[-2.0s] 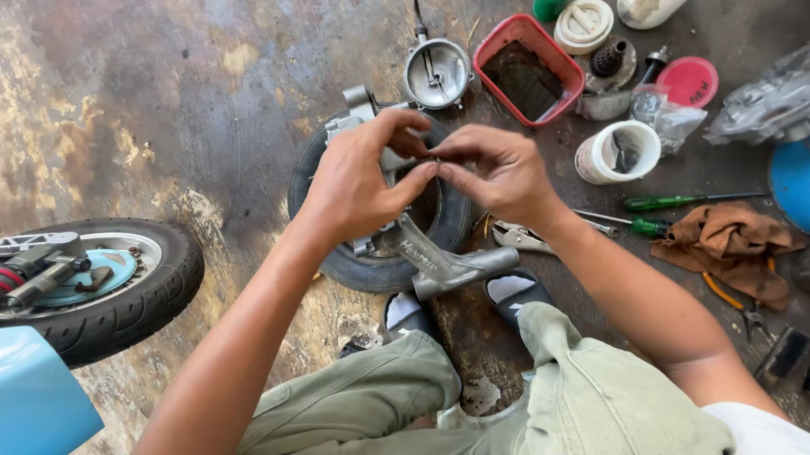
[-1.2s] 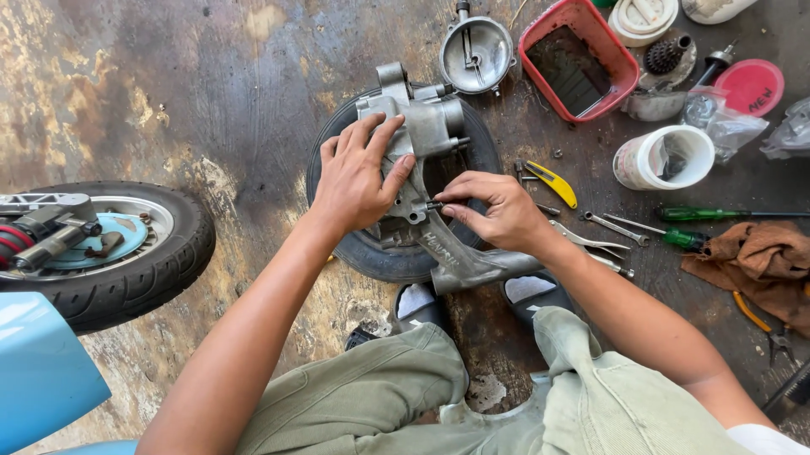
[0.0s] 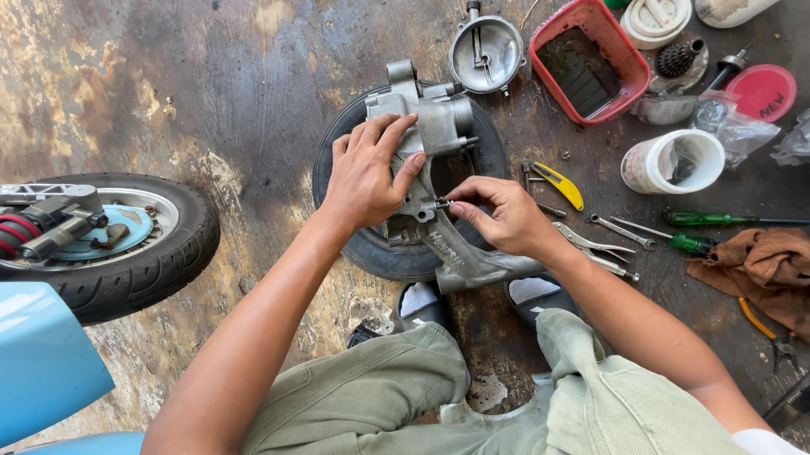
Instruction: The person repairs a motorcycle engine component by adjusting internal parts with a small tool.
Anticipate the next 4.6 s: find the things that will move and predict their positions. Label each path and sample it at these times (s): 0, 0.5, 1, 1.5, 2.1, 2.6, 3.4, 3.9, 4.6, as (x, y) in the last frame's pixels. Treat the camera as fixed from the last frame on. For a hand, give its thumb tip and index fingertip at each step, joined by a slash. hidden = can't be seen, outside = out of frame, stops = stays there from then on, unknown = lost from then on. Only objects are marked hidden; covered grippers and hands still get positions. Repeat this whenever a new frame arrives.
grey metal engine crankcase: (423, 187) (423, 188) (422, 187) (422, 190) (421, 175) stops
left hand: (422, 156)/(415, 116) (421, 158)/(414, 118) (421, 155)/(415, 117) (424, 159)/(420, 126) (438, 206)/(431, 199) stops
right hand: (456, 208)/(451, 206) (453, 201)/(453, 212) (453, 192)/(460, 217) (453, 203)/(455, 216) (450, 202)/(449, 212) (446, 205)/(442, 196) (443, 194)/(447, 216) stops

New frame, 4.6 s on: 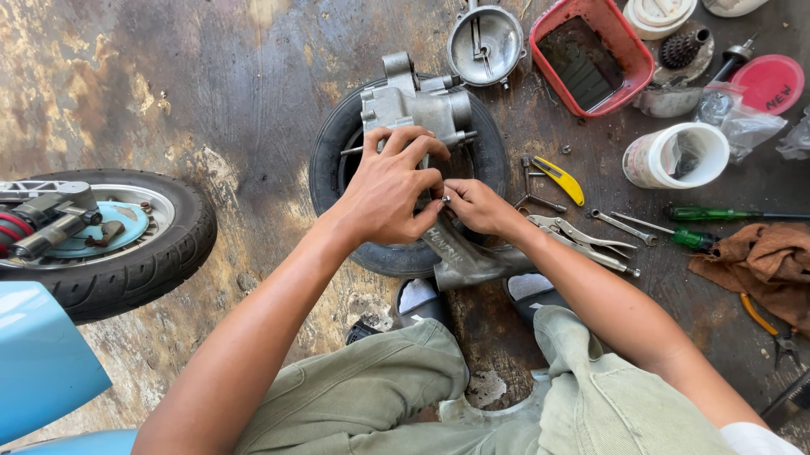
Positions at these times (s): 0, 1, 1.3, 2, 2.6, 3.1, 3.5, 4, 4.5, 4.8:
grey metal engine crankcase: (424, 164) (426, 165) (418, 182) (415, 175) (417, 167) (413, 172) stops
small metal bolt: (445, 198) (441, 202) (443, 200) (423, 120) (446, 106) (439, 108) (420, 118) stops
left hand: (437, 206)/(426, 198) (436, 211)/(429, 196) (396, 141)/(411, 130) (387, 126)/(410, 109) (384, 129)/(419, 102) (381, 129)/(392, 99) (386, 129)/(400, 111) (386, 126)/(397, 117) stops
right hand: (442, 189)/(449, 212) (451, 202)/(448, 205) (452, 209)/(451, 196) (430, 123)/(429, 107) (451, 111)/(451, 100) (444, 114)/(445, 102) (426, 122)/(425, 109) stops

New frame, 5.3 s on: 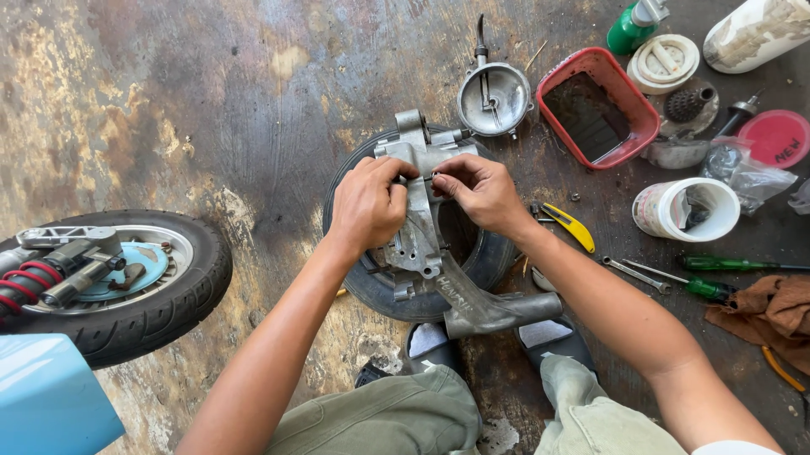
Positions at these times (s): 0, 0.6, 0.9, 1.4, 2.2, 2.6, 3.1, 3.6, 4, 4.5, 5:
small metal bolt: (430, 176) (406, 184) stops
left hand: (394, 186)/(414, 179) (363, 201)/(390, 187) stops
right hand: (437, 179)/(435, 170) (415, 185)/(411, 176) (415, 187)/(414, 178) (414, 188)/(414, 183) (408, 180)/(417, 194) (408, 174)/(424, 196) (407, 174)/(426, 195) (408, 168)/(431, 198) (408, 178)/(414, 192) (421, 189)/(413, 176) (420, 189)/(418, 177)

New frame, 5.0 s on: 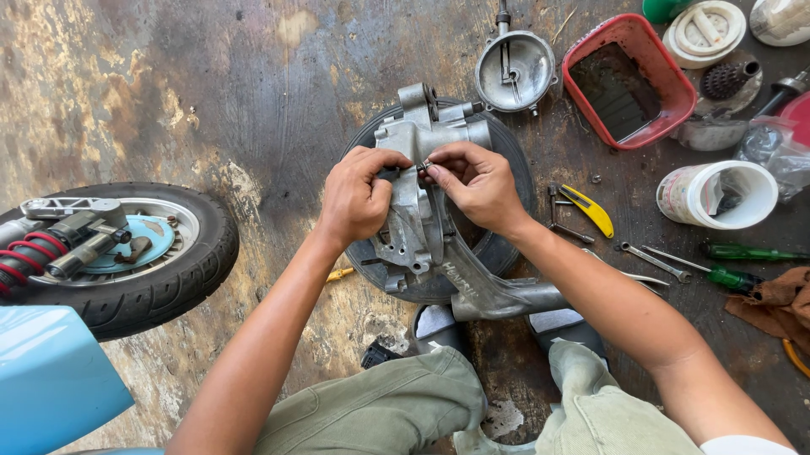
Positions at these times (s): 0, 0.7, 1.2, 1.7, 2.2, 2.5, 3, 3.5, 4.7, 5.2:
right hand: (435, 171)/(433, 158) (431, 164)/(435, 171) (430, 158)/(438, 176) (429, 161)/(436, 172) (431, 178)/(428, 167) stops

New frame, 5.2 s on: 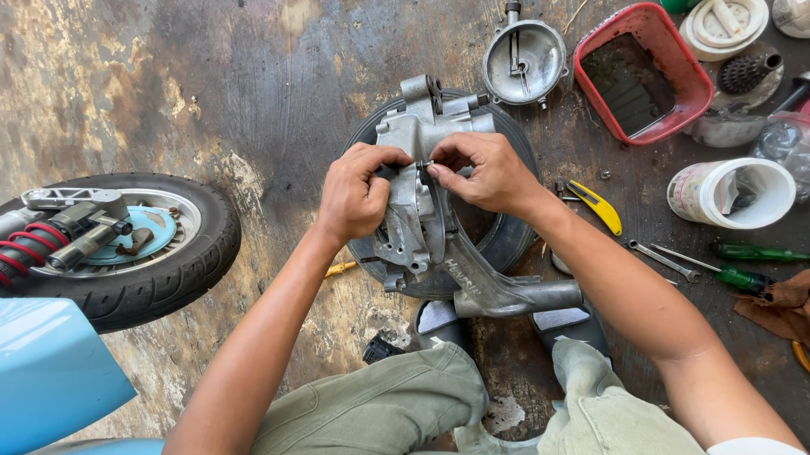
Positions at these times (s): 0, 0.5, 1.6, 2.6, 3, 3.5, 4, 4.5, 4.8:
right hand: (434, 169)/(434, 159) (432, 165)/(433, 160) (431, 158)/(437, 173) (429, 144)/(448, 170) (429, 147)/(444, 176) (432, 154)/(440, 168) stops

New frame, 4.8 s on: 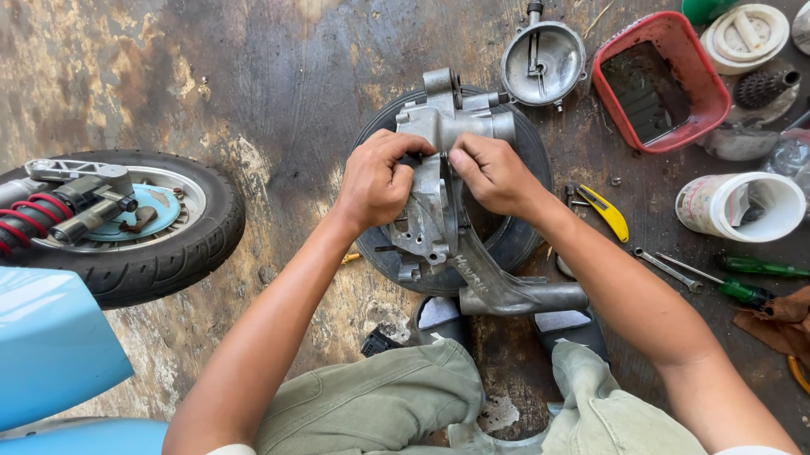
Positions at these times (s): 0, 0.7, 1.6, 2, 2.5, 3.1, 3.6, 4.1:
right hand: (455, 151)/(460, 169) (456, 150)/(465, 168) (473, 127)/(464, 163) (459, 159)/(453, 150) (466, 149)/(468, 175) (466, 148)/(474, 177) (456, 149)/(465, 162) (460, 144)/(472, 179)

